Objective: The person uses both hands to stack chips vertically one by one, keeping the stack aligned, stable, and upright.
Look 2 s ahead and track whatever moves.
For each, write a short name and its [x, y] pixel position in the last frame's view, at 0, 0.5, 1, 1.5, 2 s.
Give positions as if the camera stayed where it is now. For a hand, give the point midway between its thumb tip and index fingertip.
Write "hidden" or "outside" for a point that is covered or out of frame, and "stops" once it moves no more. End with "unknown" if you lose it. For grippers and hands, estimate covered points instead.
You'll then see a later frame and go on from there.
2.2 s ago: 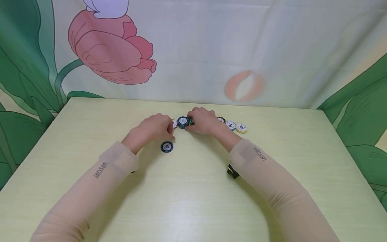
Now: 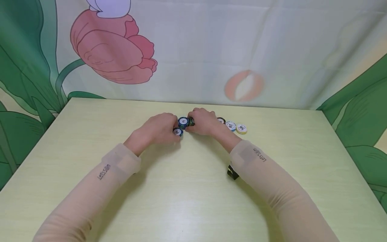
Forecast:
dark blue poker chip: [178, 132] [181, 123] [182, 122] stops
left hand: [173, 133] [177, 125] [178, 123] stops

